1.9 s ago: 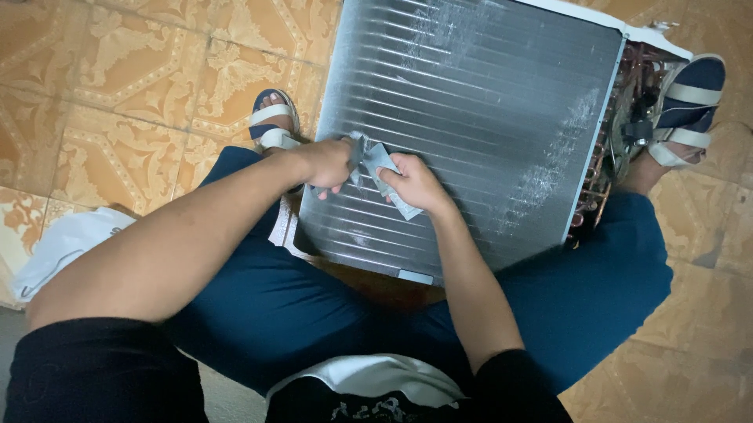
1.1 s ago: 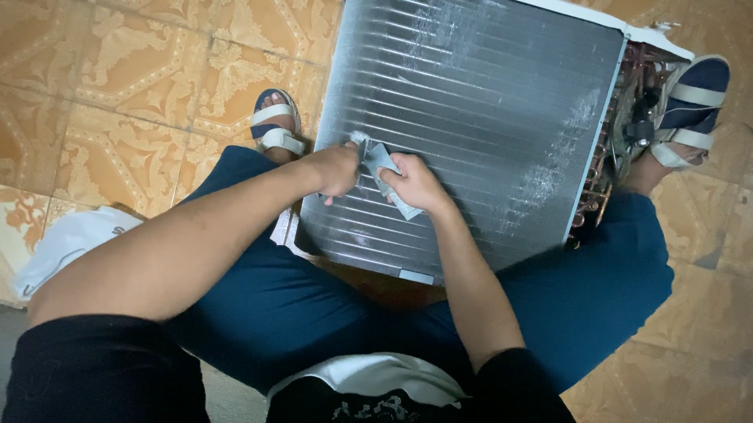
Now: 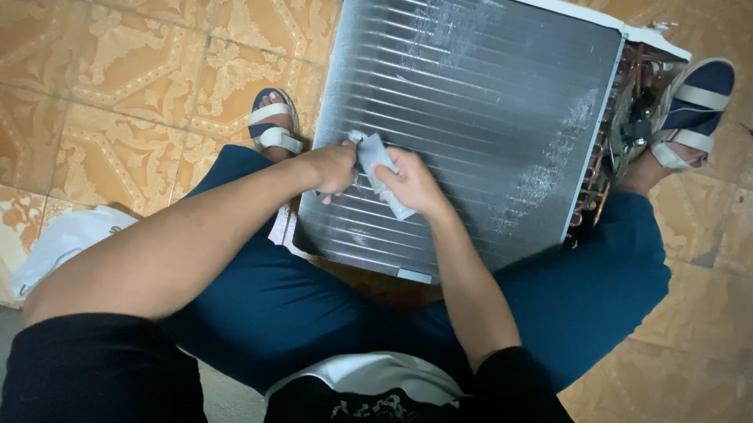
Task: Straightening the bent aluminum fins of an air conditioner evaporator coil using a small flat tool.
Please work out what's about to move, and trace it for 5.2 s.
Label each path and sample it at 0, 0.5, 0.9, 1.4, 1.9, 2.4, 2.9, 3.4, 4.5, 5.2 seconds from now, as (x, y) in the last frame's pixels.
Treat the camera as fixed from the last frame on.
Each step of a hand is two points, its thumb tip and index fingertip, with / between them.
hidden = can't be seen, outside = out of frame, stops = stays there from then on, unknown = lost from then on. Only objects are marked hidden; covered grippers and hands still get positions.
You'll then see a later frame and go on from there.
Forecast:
left hand: (344, 172)/(343, 158) (347, 172)/(343, 158) (347, 174)/(345, 154) (351, 171)/(348, 150) (348, 177)/(347, 156) (346, 175)/(343, 160) (345, 164)/(342, 151) (344, 165)/(341, 146) stops
right hand: (376, 170)/(372, 170) (378, 171)/(382, 179) (376, 174)/(382, 184) (376, 174)/(379, 184) (383, 165)/(381, 169) (375, 172)/(382, 181) (378, 171)/(381, 179) (377, 170)/(378, 178) (375, 174)/(380, 183) (372, 168)/(375, 176)

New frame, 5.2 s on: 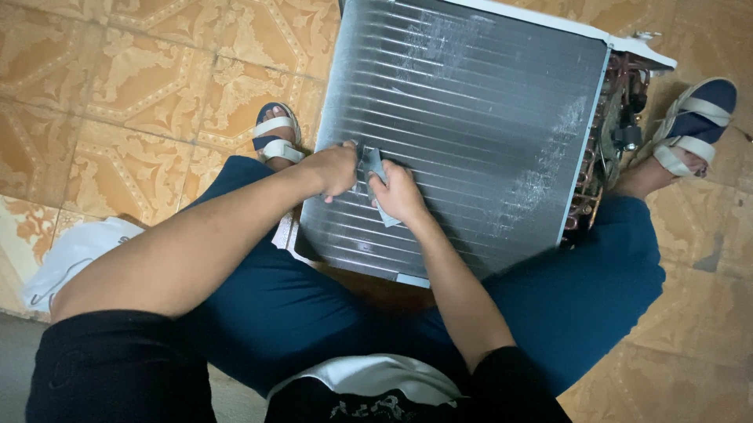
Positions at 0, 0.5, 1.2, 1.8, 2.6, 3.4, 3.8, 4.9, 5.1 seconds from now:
light gray flat metal plate: (380, 187) (386, 182) (384, 182) (385, 182) (409, 162) (394, 205) stops
narrow dark gray metal strip: (352, 160) (351, 155) (347, 156) (348, 154) (340, 159) (331, 201) stops
left hand: (347, 171)/(344, 153) (339, 167)/(338, 147) (339, 163)/(336, 151) (338, 166)/(338, 146) (322, 173)/(325, 156) (342, 210)/(338, 200) (344, 210)/(342, 202) (335, 208)/(340, 199) (334, 208)/(339, 199)
right hand: (372, 176)/(375, 184) (378, 170)/(378, 178) (372, 169)/(383, 181) (369, 169)/(380, 175) (403, 155)/(402, 153) (371, 204)/(386, 207) (370, 201)/(379, 206) stops

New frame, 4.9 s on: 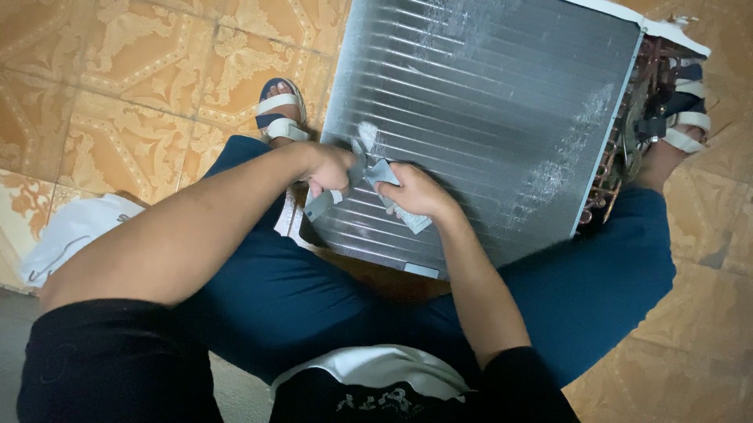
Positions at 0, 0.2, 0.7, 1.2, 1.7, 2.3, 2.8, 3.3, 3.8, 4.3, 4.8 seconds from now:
light gray flat metal plate: (398, 196) (397, 195) (398, 194) (399, 196) (399, 196) (405, 198) (454, 177) (455, 185) (438, 186) (444, 205) (451, 174)
narrow dark gray metal strip: (334, 189) (333, 189) (334, 190) (334, 190) (334, 193) (339, 190) outside outside (186, 107) (366, 157) (336, 127)
left hand: (339, 193)/(344, 183) (338, 192)/(343, 183) (339, 197)/(344, 189) (340, 191)/(342, 184) (343, 195)/(349, 183) (344, 196)/(345, 189) outside outside (337, 177)/(349, 170) (344, 183)/(356, 148) (316, 139)/(328, 140)
right hand: (378, 187)/(384, 191) (377, 187)/(384, 192) (379, 186)/(384, 190) (378, 186)/(386, 193) (379, 186)/(386, 191) (382, 189)/(388, 192) (440, 162)/(437, 158) (432, 169)/(443, 175) (423, 183)/(428, 181) (434, 202)/(448, 208) (450, 204)/(457, 163)

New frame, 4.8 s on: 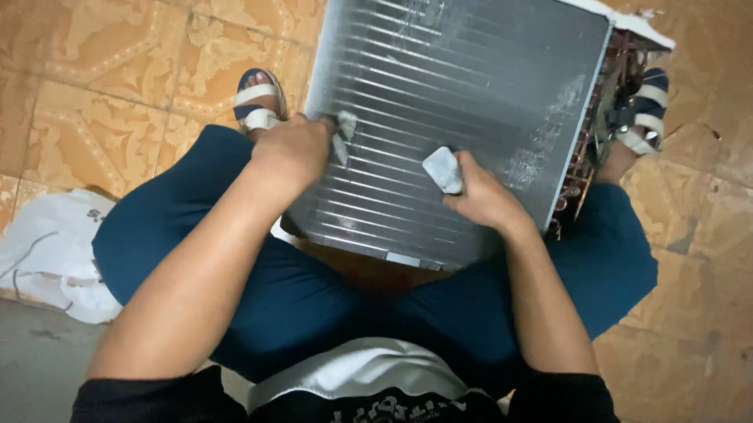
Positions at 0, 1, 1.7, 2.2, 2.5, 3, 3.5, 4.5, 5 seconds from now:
light gray flat metal plate: (446, 174) (424, 197) (393, 183) (382, 164) (383, 181) (392, 174) (401, 185) (421, 169) (390, 155)
narrow dark gray metal strip: (329, 126) (348, 136) (345, 133) (345, 135) (347, 137) hidden hidden (341, 129) (358, 126)
left hand: (309, 139)/(321, 139) (330, 146)/(334, 150) (333, 164)/(343, 148) (327, 170)/(337, 160) (324, 171)/(335, 166) (341, 159)/(341, 161) (363, 166)/(361, 165) (319, 151)/(324, 148) (346, 125)/(349, 128)
right hand: (445, 204)/(452, 163) (435, 216)/(424, 183) (393, 206)/(397, 172) (381, 175)/(388, 152) (379, 184)/(385, 160) (385, 178)/(394, 157) (394, 185)/(402, 165) (419, 185)/(416, 160) (393, 187)/(398, 135)

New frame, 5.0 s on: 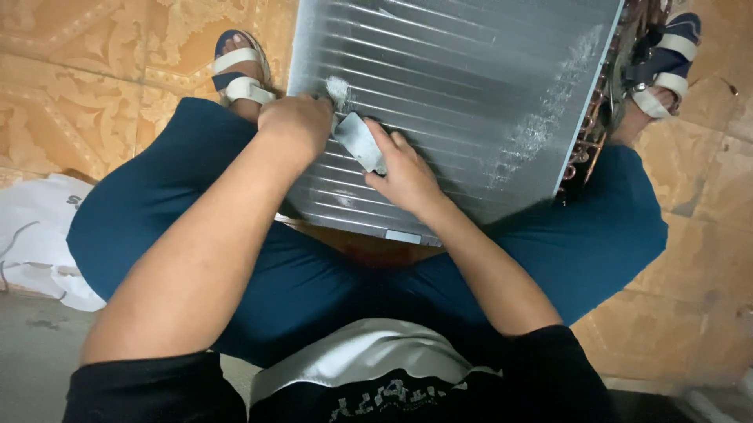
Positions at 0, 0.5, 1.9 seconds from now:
narrow dark gray metal strip: (326, 113) (323, 115) (312, 147)
left hand: (312, 113)/(316, 115) (306, 145)/(317, 126) (301, 159)/(315, 139)

